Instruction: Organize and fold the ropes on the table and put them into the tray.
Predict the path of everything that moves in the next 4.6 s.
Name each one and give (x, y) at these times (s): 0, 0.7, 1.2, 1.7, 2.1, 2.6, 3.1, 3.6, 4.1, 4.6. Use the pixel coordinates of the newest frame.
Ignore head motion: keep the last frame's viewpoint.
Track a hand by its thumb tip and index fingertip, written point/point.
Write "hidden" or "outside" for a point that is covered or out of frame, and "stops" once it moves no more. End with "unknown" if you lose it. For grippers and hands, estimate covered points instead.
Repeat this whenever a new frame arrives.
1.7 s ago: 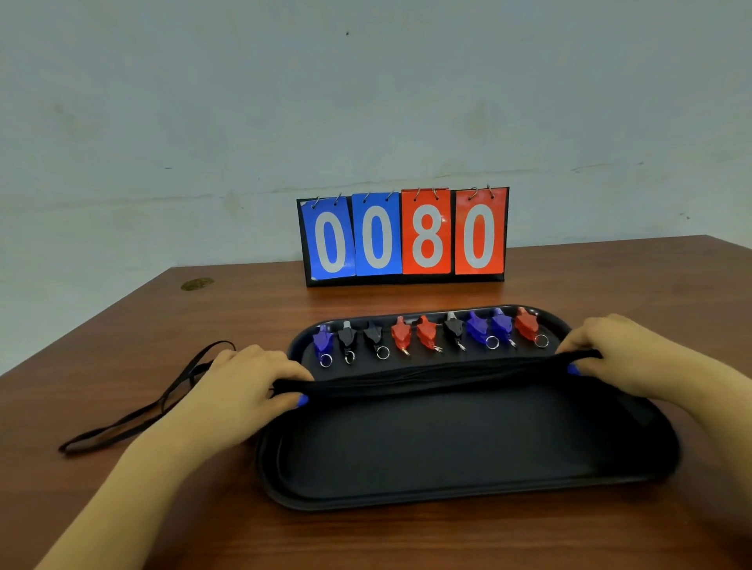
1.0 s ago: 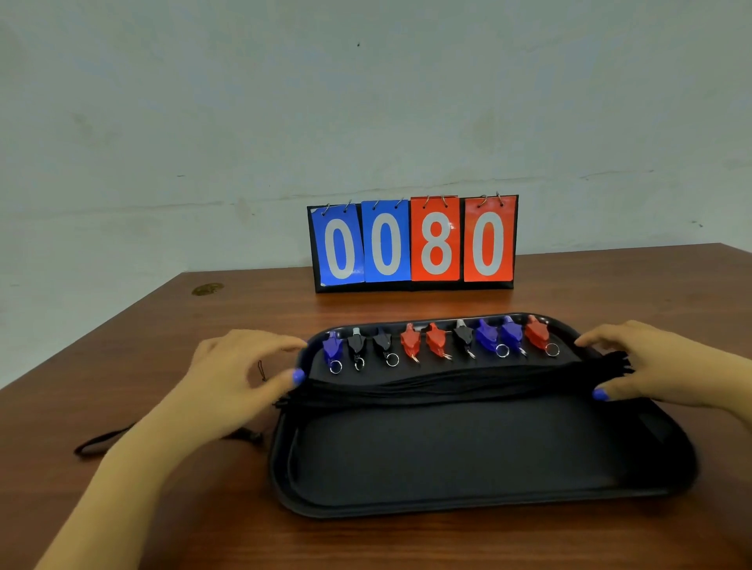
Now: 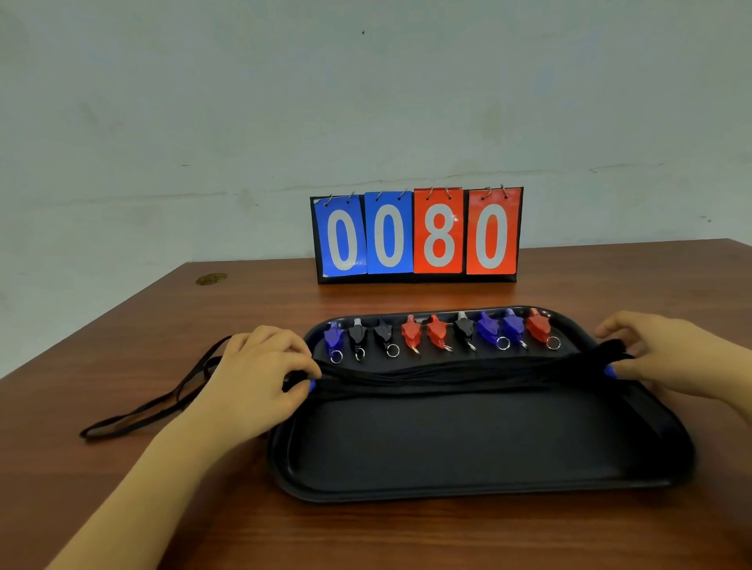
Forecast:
single black rope: (165, 403) (165, 403) (165, 403) (165, 403) (168, 412) (181, 348) (174, 368) (149, 372) (180, 374) (80, 348)
left hand: (316, 374)/(327, 370) (288, 360)/(299, 357) (343, 381)/(354, 345) (285, 319)/(296, 310) (231, 353)/(240, 351) (258, 414)/(254, 409) (189, 340)/(199, 310) (215, 286)/(229, 284) (89, 276)/(85, 264) (161, 289)/(171, 273)
right hand: (606, 376)/(594, 340) (612, 361)/(602, 342) (572, 369)/(555, 351) (566, 365)/(551, 332) (370, 340)/(352, 279) (374, 358)/(356, 300) (365, 356)/(350, 290) (323, 383)/(306, 323) (319, 388)/(299, 337) (188, 348)/(188, 276)

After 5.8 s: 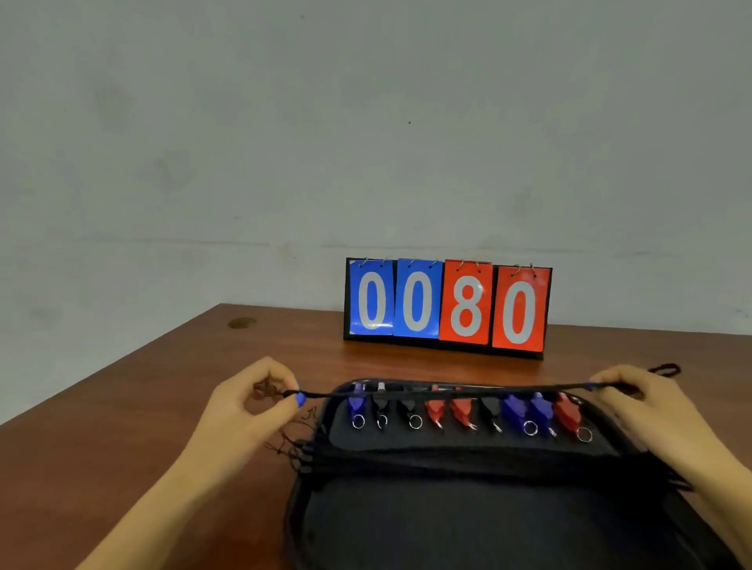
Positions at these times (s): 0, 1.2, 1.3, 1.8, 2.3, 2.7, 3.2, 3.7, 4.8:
bundle of black ropes: (476, 465) (476, 465) (476, 465) (460, 456) (460, 458) (458, 462) (457, 463) (451, 465) (441, 308)
single black rope: (464, 393) (484, 453) (484, 453) hidden hidden hidden hidden hidden hidden
left hand: (301, 401)/(298, 395) (310, 436)/(315, 430) (310, 429)/(307, 439) (383, 483)/(384, 429) (364, 471)/(345, 440) (348, 475)/(347, 437) (361, 458)/(344, 458) (352, 479)/(353, 465) (395, 403)/(403, 409)
right hand: (590, 384)/(578, 387) (672, 441)/(637, 435) (678, 438)/(645, 430) (500, 455)/(482, 428) (535, 468)/(528, 431) (589, 469)/(580, 463) (486, 466)/(465, 421) (460, 466)/(456, 452) (420, 281)/(439, 288)

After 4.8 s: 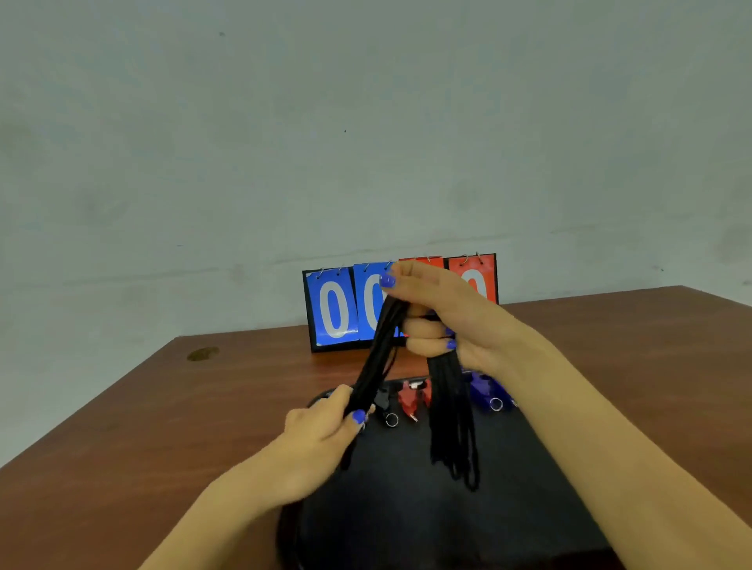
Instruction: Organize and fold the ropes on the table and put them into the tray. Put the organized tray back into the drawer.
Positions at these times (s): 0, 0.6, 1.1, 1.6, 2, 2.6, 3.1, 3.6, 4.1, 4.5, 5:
bundle of black ropes: (397, 308) (401, 355) (418, 381) (451, 456) (458, 460) (494, 492) stops
left hand: (368, 404)/(378, 408) (458, 458)/(442, 388) (415, 413)/(413, 420) (426, 469)/(427, 430) (423, 485)/(399, 415) outside outside outside outside outside outside
right hand: (373, 286)/(392, 290) (378, 266)/(383, 280) (450, 318)/(429, 300) (519, 441)/(500, 424) (561, 445)/(527, 412) outside outside outside unknown

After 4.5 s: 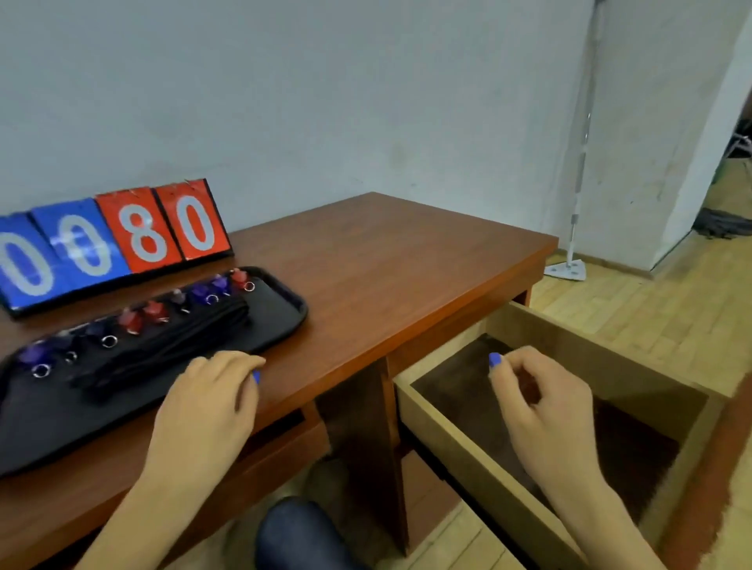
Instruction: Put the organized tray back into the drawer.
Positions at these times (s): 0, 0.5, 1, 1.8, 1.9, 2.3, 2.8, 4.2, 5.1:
black plastic tray: (147, 358) (158, 350) (175, 349) (159, 392) (171, 394) (169, 395) (182, 394) (645, 394) (614, 433)
left hand: (251, 386)/(261, 366) (180, 426)/(178, 396) (129, 398)/(117, 423) (12, 410)/(2, 393) (16, 410)/outside outside (25, 425)/outside (493, 363)/(489, 384) (503, 421)/(499, 430)
right hand: (489, 361)/(483, 385) (255, 328)/(254, 329) (203, 378)/(251, 386) (181, 289)/(179, 292) (233, 284)/(229, 286) (234, 307)/(237, 320) (246, 309)/(252, 319) (713, 313)/(723, 332) (654, 351)/(657, 370)

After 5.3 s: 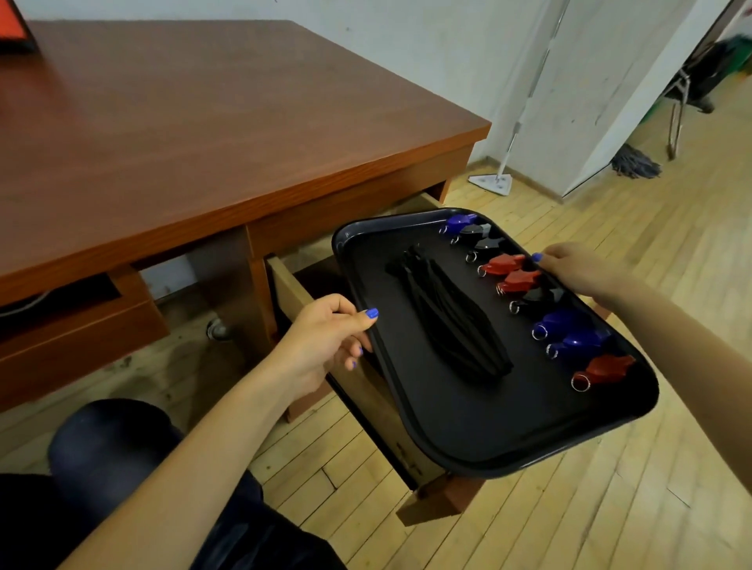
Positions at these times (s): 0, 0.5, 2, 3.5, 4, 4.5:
black plastic tray: (476, 328) (455, 314) (414, 314) (415, 325) (417, 337) (422, 339)
left hand: (377, 314)/(367, 323) (363, 305)/(355, 311) (357, 324)/(343, 335) unknown
right hand: (535, 256)/(536, 278) (502, 243)/(504, 258) (461, 246)/(454, 249) (457, 268)/(454, 269) (456, 275)/(455, 281) (455, 283)/(460, 288)

